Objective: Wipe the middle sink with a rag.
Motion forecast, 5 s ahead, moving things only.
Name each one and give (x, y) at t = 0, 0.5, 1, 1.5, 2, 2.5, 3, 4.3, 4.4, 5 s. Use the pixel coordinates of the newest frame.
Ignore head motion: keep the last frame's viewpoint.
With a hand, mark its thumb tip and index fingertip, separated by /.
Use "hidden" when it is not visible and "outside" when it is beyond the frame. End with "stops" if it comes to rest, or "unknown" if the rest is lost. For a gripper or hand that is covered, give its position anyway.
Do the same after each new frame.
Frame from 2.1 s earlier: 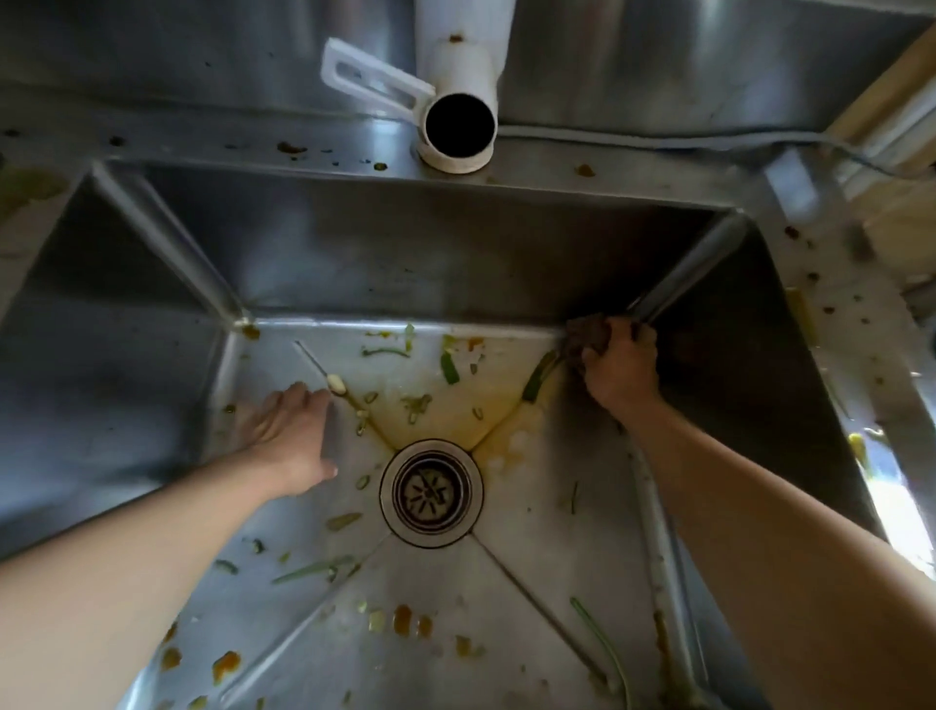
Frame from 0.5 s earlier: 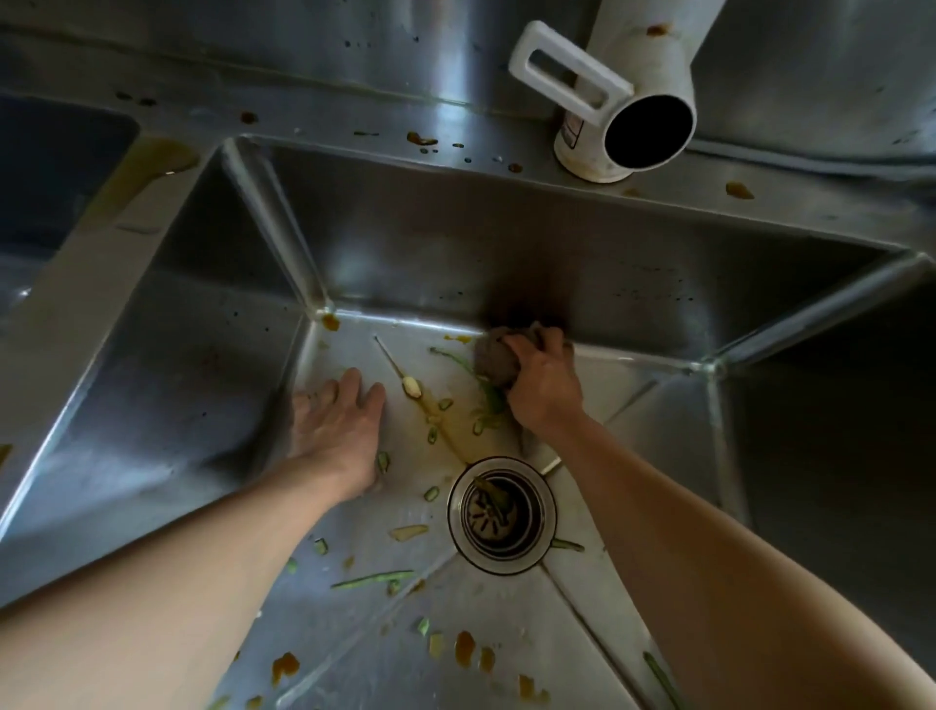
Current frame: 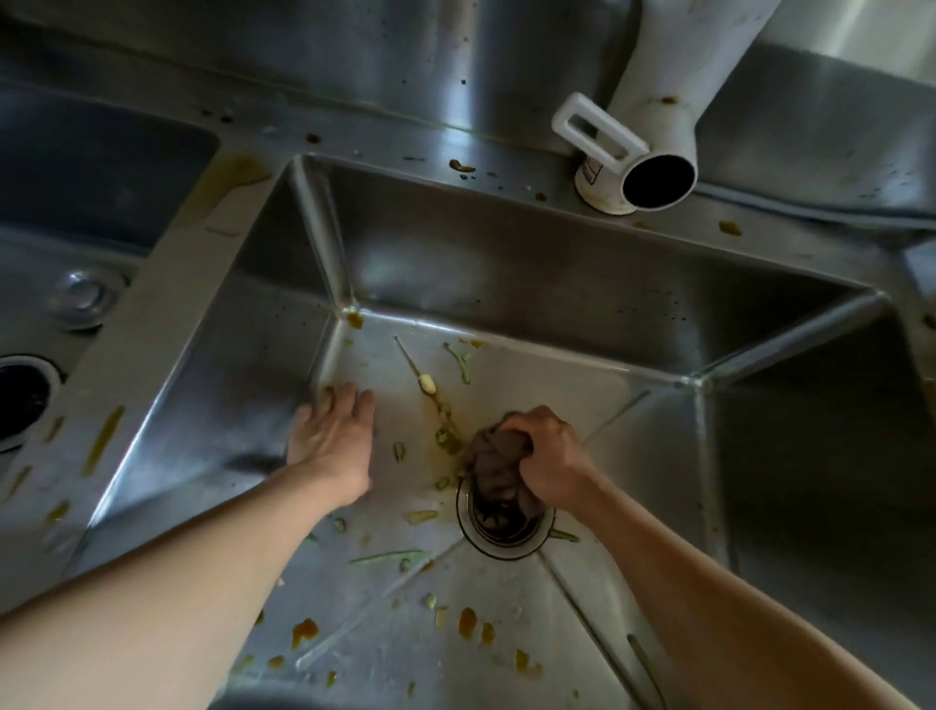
brown rag: (497, 463) (444, 350) (487, 465) (348, 325) (426, 463) (323, 437) (418, 495) (377, 577) (305, 653) (413, 540)
left hand: (379, 476)/(370, 389) (364, 470)/(359, 393) (348, 469)/(359, 388) (252, 411)/(259, 362) (232, 451)/(244, 390) (224, 511)/(234, 436) (217, 465)/(245, 403) (160, 604)/(187, 519) (143, 657)/(176, 566) (139, 657)/(153, 581)
right hand: (531, 453)/(494, 437) (460, 364)/(436, 335) (514, 469)/(478, 447) (354, 332)/(343, 300) (440, 469)/(413, 468) (302, 438)/(302, 408) (431, 511)/(409, 491) (401, 565)/(380, 544) (336, 635)/(298, 607) (425, 546)/(394, 514)

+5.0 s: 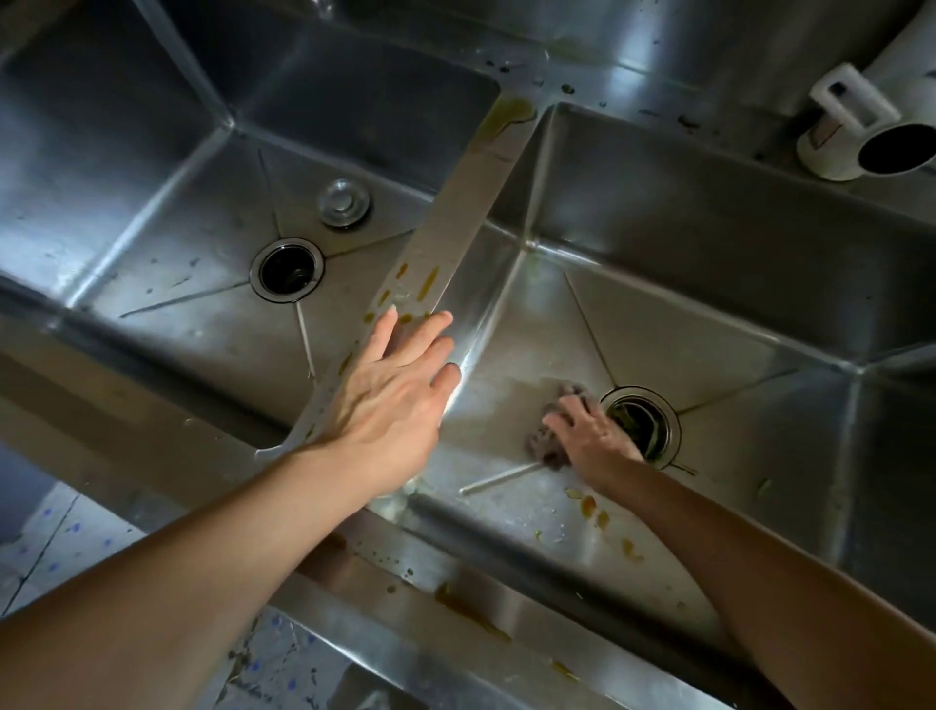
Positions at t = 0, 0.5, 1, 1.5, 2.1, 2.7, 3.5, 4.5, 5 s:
brown rag: (557, 435) (580, 581) (592, 431) (669, 584) (625, 463) (803, 630) (652, 440) (696, 429) (825, 461)
left hand: (414, 429)/(426, 387) (572, 481)/(571, 416) (550, 539)/(547, 473) (559, 470)/(573, 430) (532, 438)/(571, 413) (557, 434)/(573, 388) (544, 420)/(579, 382) (555, 416)/(585, 368) (559, 396)/(585, 357)
right hand: (567, 441)/(545, 412) (596, 573)/(552, 540) (592, 430)/(577, 414) (685, 623)/(650, 593) (629, 450)/(615, 433) (817, 616)/(828, 614) (661, 448)/(675, 453) (696, 450)/(712, 434) (821, 480)/(858, 460)

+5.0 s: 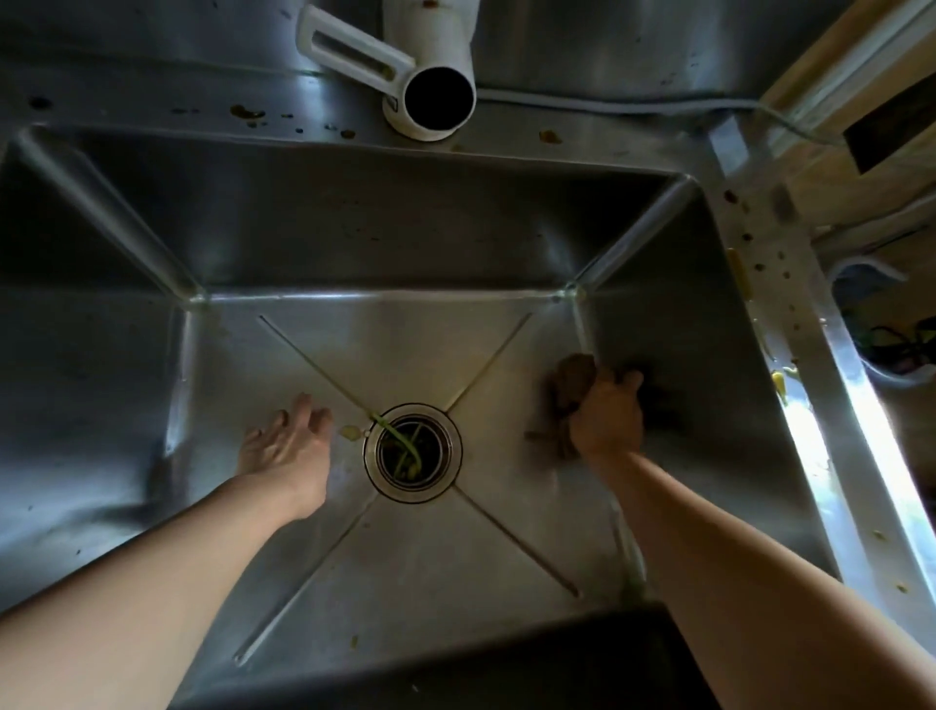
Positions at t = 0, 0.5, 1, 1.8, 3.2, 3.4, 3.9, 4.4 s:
brown rag: (575, 392) (436, 430) (325, 399) (472, 393) (511, 410) stops
left hand: (310, 468)/(325, 404) (300, 476)/(326, 408) (261, 469)/(282, 421) (303, 501)/(330, 423) (309, 503)/(346, 426) (309, 502)/(346, 424) (302, 495)/(332, 429) (357, 464)/(358, 424)
right hand: (579, 410)/(597, 377) (458, 434)/(437, 403) (336, 411)/(307, 386) (494, 406)/(481, 375) (478, 459)/(471, 432) (453, 474)/(432, 447) (443, 472)/(440, 467) (449, 480)/(450, 482)

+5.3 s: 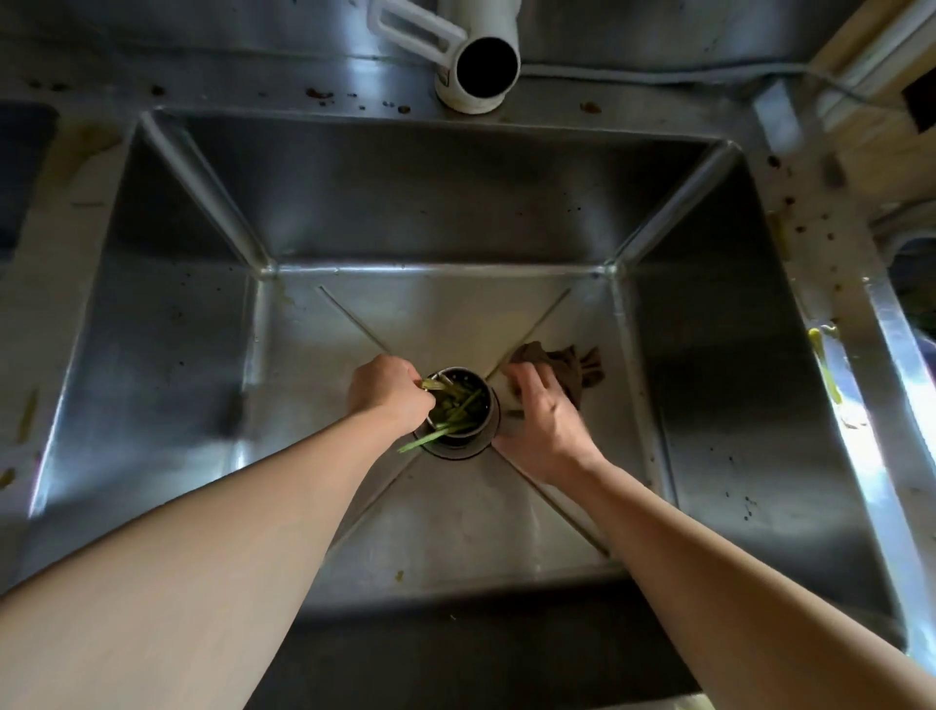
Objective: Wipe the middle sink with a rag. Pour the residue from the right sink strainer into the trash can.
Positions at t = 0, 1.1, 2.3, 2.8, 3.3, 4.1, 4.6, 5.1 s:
round metal sink strainer: (456, 403) (677, 537) outside outside (579, 699) (557, 692) (569, 692) outside
green vegetable scraps: (450, 407) (640, 497) outside outside (558, 663) stops
left hand: (426, 396)/(427, 390) (554, 390)/(543, 403) outside outside/(585, 696) (544, 640)/(550, 620) (540, 633)/(538, 615) (546, 642)/(548, 605) (567, 700)/(568, 676)
right hand: (491, 435)/(502, 372) (573, 586)/(706, 477) outside outside (556, 696)/(594, 679) (548, 696)/(579, 675) (539, 708)/(578, 699) outside

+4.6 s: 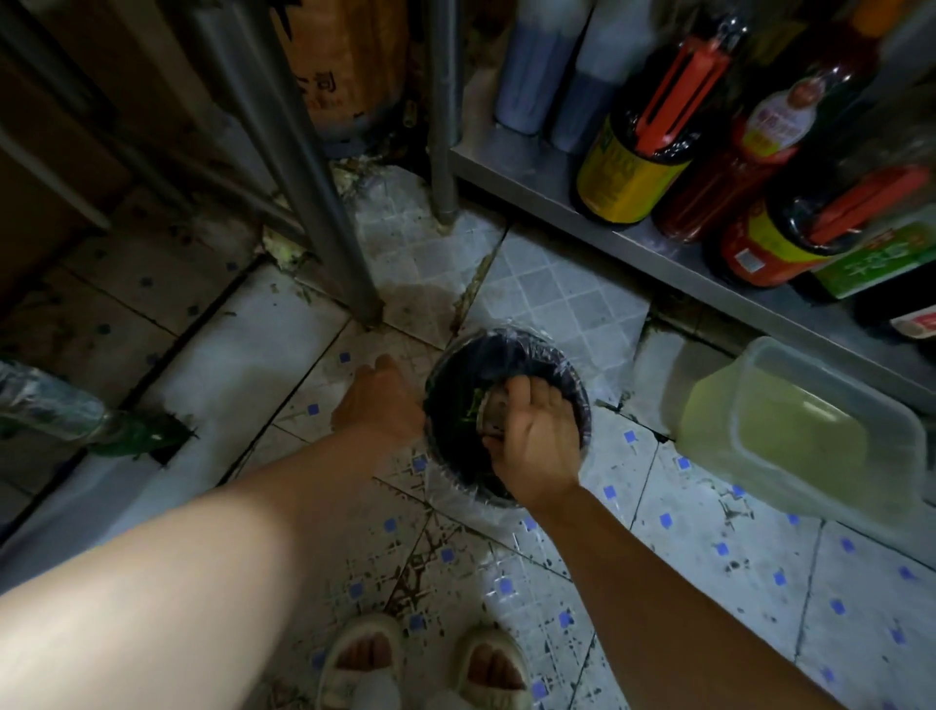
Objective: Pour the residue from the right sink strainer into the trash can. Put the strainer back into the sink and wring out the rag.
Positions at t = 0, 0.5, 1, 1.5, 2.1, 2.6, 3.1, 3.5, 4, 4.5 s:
round metal sink strainer: (497, 413) (568, 413) hidden hidden hidden hidden hidden outside outside hidden
right hand: (494, 469)/(515, 408) (548, 468)/(583, 367) unknown

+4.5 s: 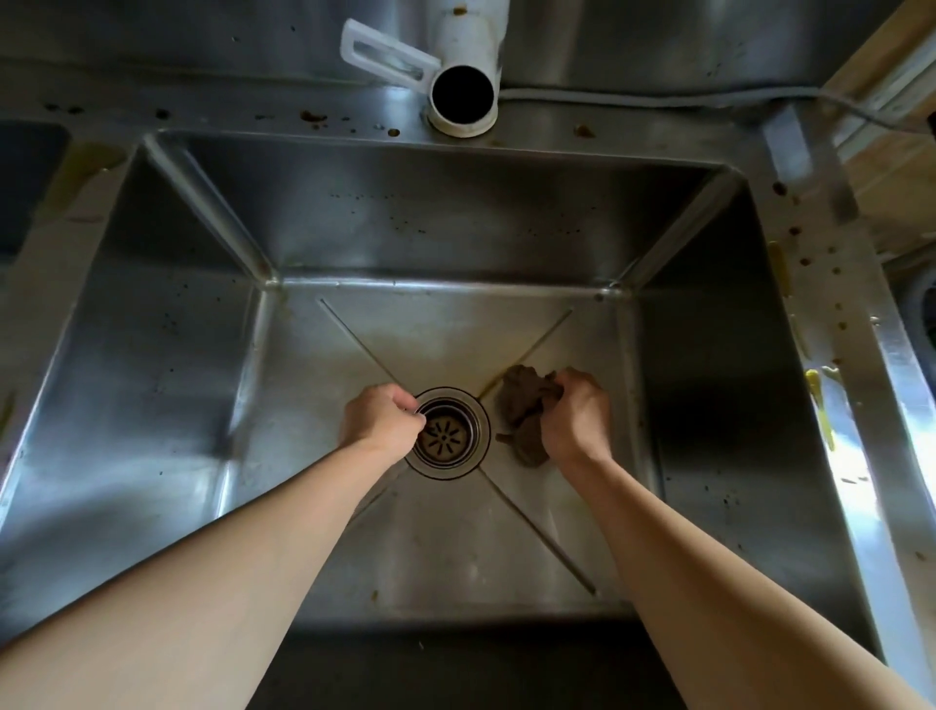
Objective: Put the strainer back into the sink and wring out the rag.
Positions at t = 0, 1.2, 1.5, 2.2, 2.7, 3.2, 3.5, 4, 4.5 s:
brown rag: (526, 408) (465, 321) (425, 294) (429, 362) (457, 389) (461, 391) (460, 404) (449, 417) (449, 415)
round metal sink strainer: (446, 433) (430, 449) (430, 449) (430, 449) (430, 449) hidden hidden hidden hidden
left hand: (421, 415)/(419, 409) (338, 388)/(329, 311) (396, 403)/(389, 272) (394, 347)/(410, 331) (443, 406)/(443, 365) (467, 442)/(435, 373) (452, 439)/(422, 395) stops
right hand: (558, 396)/(546, 394) (521, 249)/(470, 238) (495, 241)/(408, 198) (476, 379)/(449, 328) (500, 377)/(483, 340) (464, 355)/(467, 345) (457, 354)/(452, 366) (455, 364)/(446, 386) (452, 358)/(439, 385)

